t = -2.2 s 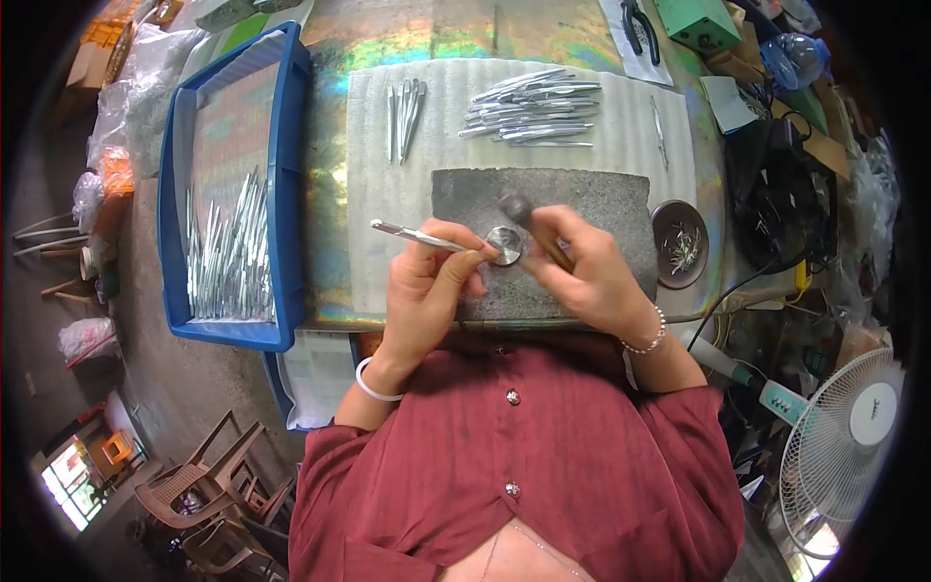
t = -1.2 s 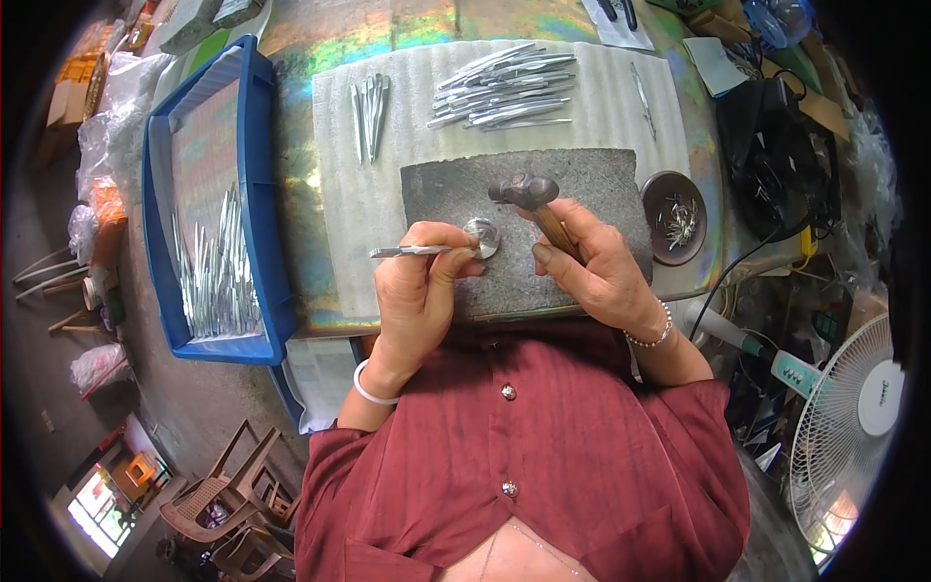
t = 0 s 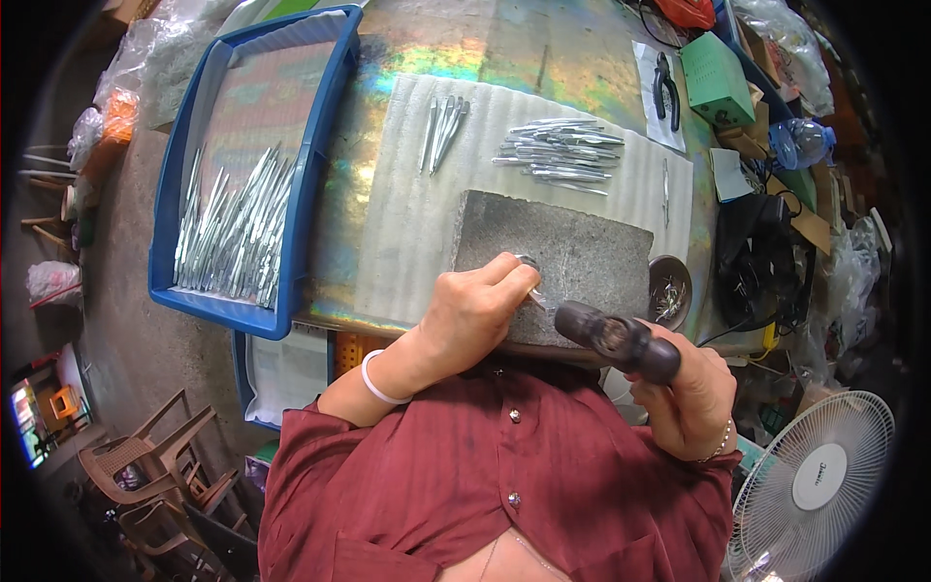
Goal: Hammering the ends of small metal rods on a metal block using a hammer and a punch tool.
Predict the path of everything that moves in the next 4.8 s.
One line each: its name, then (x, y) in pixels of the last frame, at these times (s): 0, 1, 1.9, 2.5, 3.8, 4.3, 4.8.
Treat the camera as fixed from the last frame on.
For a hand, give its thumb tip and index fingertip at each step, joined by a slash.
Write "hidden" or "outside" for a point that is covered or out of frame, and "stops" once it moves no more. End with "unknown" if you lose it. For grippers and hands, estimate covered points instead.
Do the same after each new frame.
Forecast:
ball-peen hammer with wooden handle: (623, 343) (658, 393) (590, 267) stops
slim silver metal rod: (537, 297) (539, 296) (461, 238) (513, 308) (549, 305) (526, 346) (540, 349)
slim silver metal rod: (666, 192) (666, 192) (666, 192) hidden (563, 301) (534, 340) (546, 350)
left hand: (520, 296)/(528, 286) (516, 293)/(530, 286) (480, 248)/(491, 243) (526, 302)/(538, 293) (538, 329)/(539, 315) (544, 319)/(531, 321) (568, 312)/(550, 324)
right hand: (624, 382)/(638, 328) (661, 449)/(695, 386) (641, 247)/(648, 218) (696, 192)/(695, 188) (544, 316)/(555, 296) (558, 287)/(560, 300) (570, 277)/(574, 299)

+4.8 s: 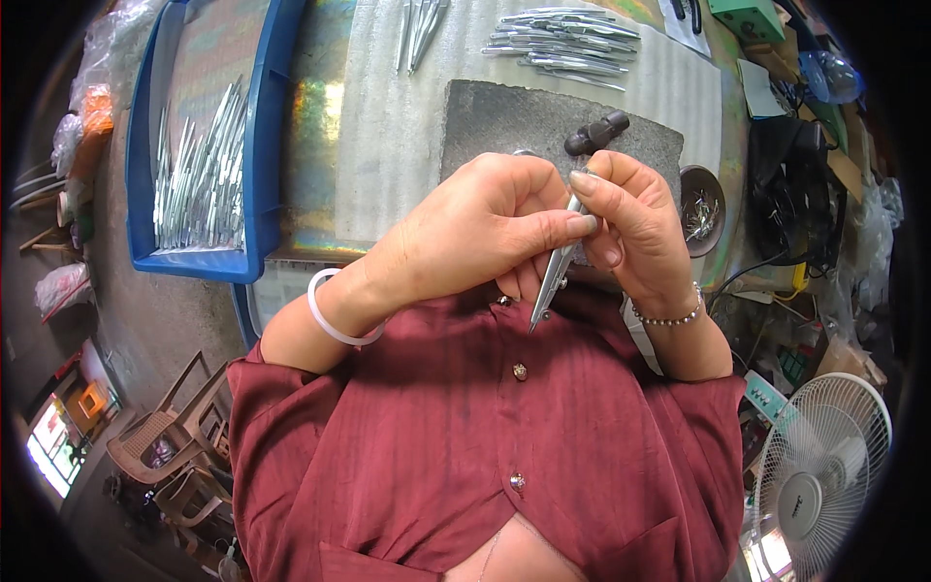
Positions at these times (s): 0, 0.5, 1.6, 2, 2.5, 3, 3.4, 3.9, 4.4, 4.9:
ball-peen hammer with wooden handle: (599, 144) (599, 144) (620, 170) (618, 163) (628, 162) (631, 170) (614, 177) (657, 199) (642, 253) (686, 321)
slim silver metal rod: (553, 265) (558, 250) (447, 153) (469, 160) (470, 158) (470, 163) (532, 216) (545, 204) stops
slim silver metal rod: (560, 266) (562, 252) (673, 81) stops
left hand: (587, 217)/(565, 233) (587, 217)/(567, 220) (494, 177)/(498, 169) (506, 176)/(511, 173) (508, 173)/(512, 172) (507, 177)/(511, 174) (506, 201)/(533, 184) (520, 202)/(537, 186) stops
right hand: (586, 172)/(594, 202) (592, 163)/(596, 191) (634, 222)/(638, 168) (634, 214)/(638, 162) (642, 212)/(640, 164) (643, 219)/(634, 171) (587, 238)/(590, 182) (655, 278)/(661, 217) (662, 306)/(674, 229) (671, 334)/(675, 279)

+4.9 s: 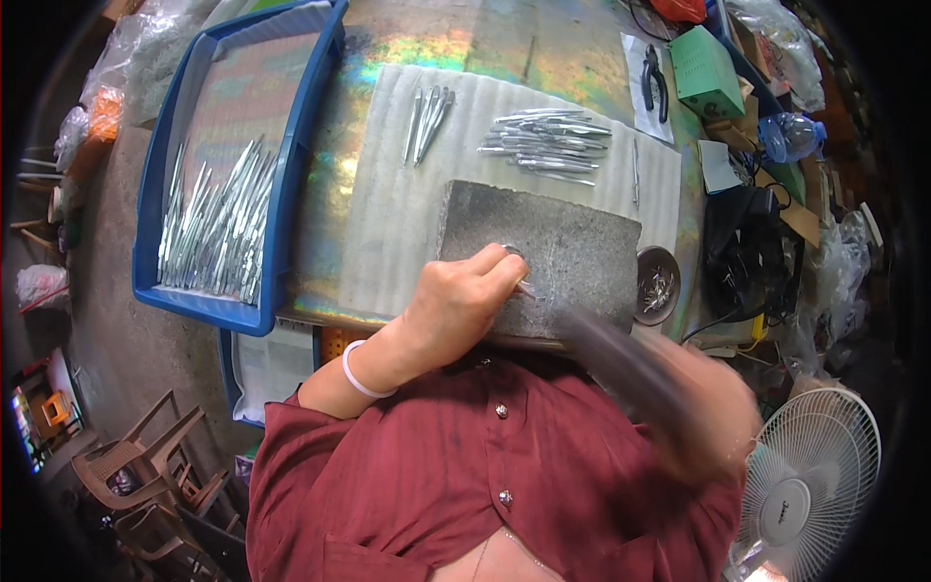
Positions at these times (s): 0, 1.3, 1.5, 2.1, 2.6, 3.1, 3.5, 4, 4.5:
ball-peen hammer with wooden handle: (628, 370) (597, 245) stops
slim silver metal rod: (525, 290) (477, 256) (497, 279) (529, 270) (544, 285) (553, 289) (534, 325) (541, 324) (549, 329)
slim silver metal rod: (636, 175) (644, 160) (648, 183) (571, 288) (567, 277) (568, 285) (545, 322) (550, 324) (557, 330)
left hand: (507, 281)/(517, 274) (483, 264)/(499, 248) (507, 290)/(521, 250) (517, 290)/(526, 264) (530, 305)/(533, 286) (537, 314)/(537, 300) (548, 301)/(538, 299) (569, 289)/(548, 292) (576, 304)/(557, 302)
right hand: (624, 385)/(624, 343) (652, 185)/(656, 166) (653, 215)/(649, 195) (565, 282)/(556, 278) (551, 293)/(556, 274) (549, 296)/(556, 281) (562, 254)/(564, 273) (569, 244)/(572, 267) (582, 257)/(580, 276)

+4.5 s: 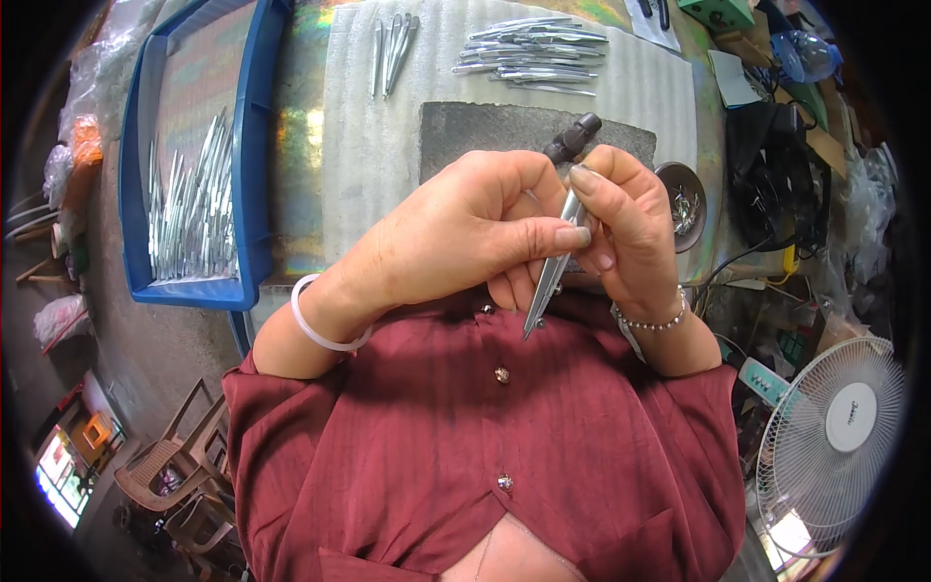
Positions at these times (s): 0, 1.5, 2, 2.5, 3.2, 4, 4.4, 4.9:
slim silver metal rod: (551, 265) (567, 257) (561, 259) (559, 254) (535, 209) (563, 228) (503, 277) (490, 265)
slim silver metal rod: (557, 266) (573, 259) (567, 261) (564, 256) (651, 174) (655, 86) stops
left hand: (581, 231)/(558, 231) (604, 204)/(576, 225) (602, 208)/(577, 227) (599, 202)/(574, 223) (565, 197)/(539, 201) (538, 265)/(524, 251) (508, 287)/(508, 280) (500, 277)/(516, 261)
right hand: (584, 172)/(584, 196) (612, 171)/(609, 198) (612, 176)/(609, 203) (608, 172)/(607, 200) (672, 96)/(663, 112) (581, 202)/(568, 203) (505, 228)/(501, 235) (480, 216)/(480, 230)

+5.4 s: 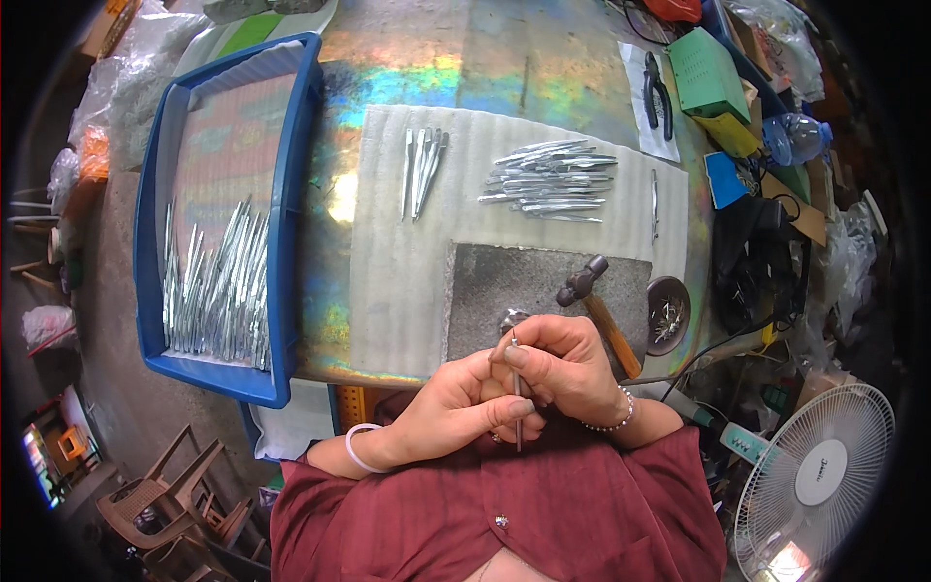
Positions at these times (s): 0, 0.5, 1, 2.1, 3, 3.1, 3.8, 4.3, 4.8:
slim silver metal rod: (518, 393) (536, 390) (539, 392) (543, 382) (530, 388) (531, 389) (536, 387) (496, 336) (394, 199)
left hand: (524, 402)/(534, 387) (537, 407)/(548, 386) (539, 407)/(550, 385) (546, 397)/(555, 391) (543, 412)/(515, 401) (543, 413)/(513, 402) (537, 395)/(540, 391) (460, 332)/(473, 317) (393, 173)/(392, 169)
right hand: (512, 350)/(500, 356) (530, 355)/(515, 358) (535, 351)/(517, 357) (542, 351)/(531, 354) (542, 356)/(531, 354) (543, 356)/(531, 355) (537, 349)/(534, 353) (538, 338)/(535, 329) (578, 362)/(576, 344)

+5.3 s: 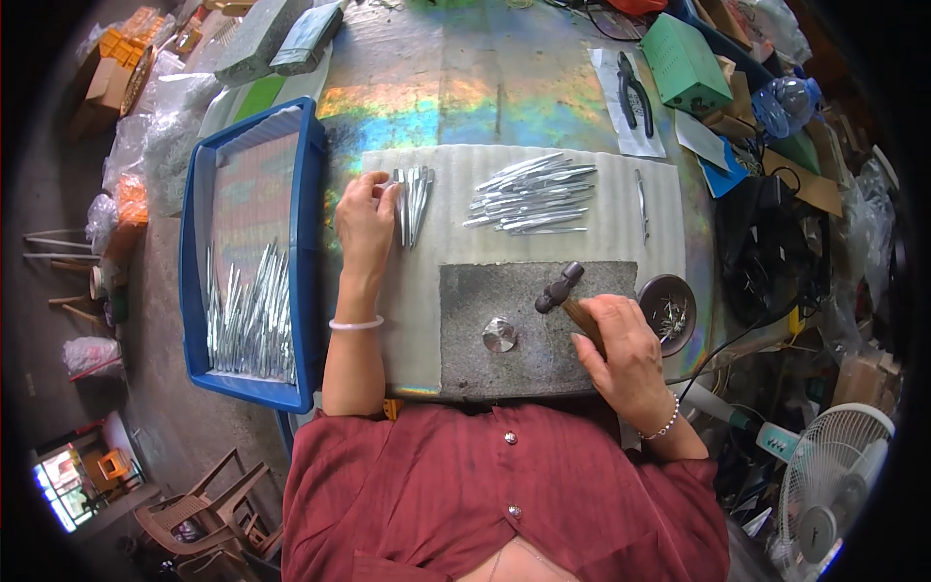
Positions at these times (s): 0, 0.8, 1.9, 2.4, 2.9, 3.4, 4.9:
ball-peen hammer with wooden handle: (580, 316) (575, 314) (662, 292) (665, 288) (685, 292) (691, 288) (527, 334)
slim silver metal rod: hidden hidden (448, 337) (434, 343) (420, 335) (415, 322) (459, 340)
left hand: (395, 188)/(387, 180) (515, 173)/(501, 166) (440, 342)/(443, 334) (453, 347)/(458, 336) (454, 343)/(452, 336) (452, 350)/(457, 330) (456, 336)/(474, 338)
right hand: (584, 337)/(588, 305) (586, 341)/(585, 302) (667, 304)/(671, 297) (666, 306)/(674, 297) (675, 304)/(677, 297) (672, 299)/(674, 298) (507, 363)/(517, 338)

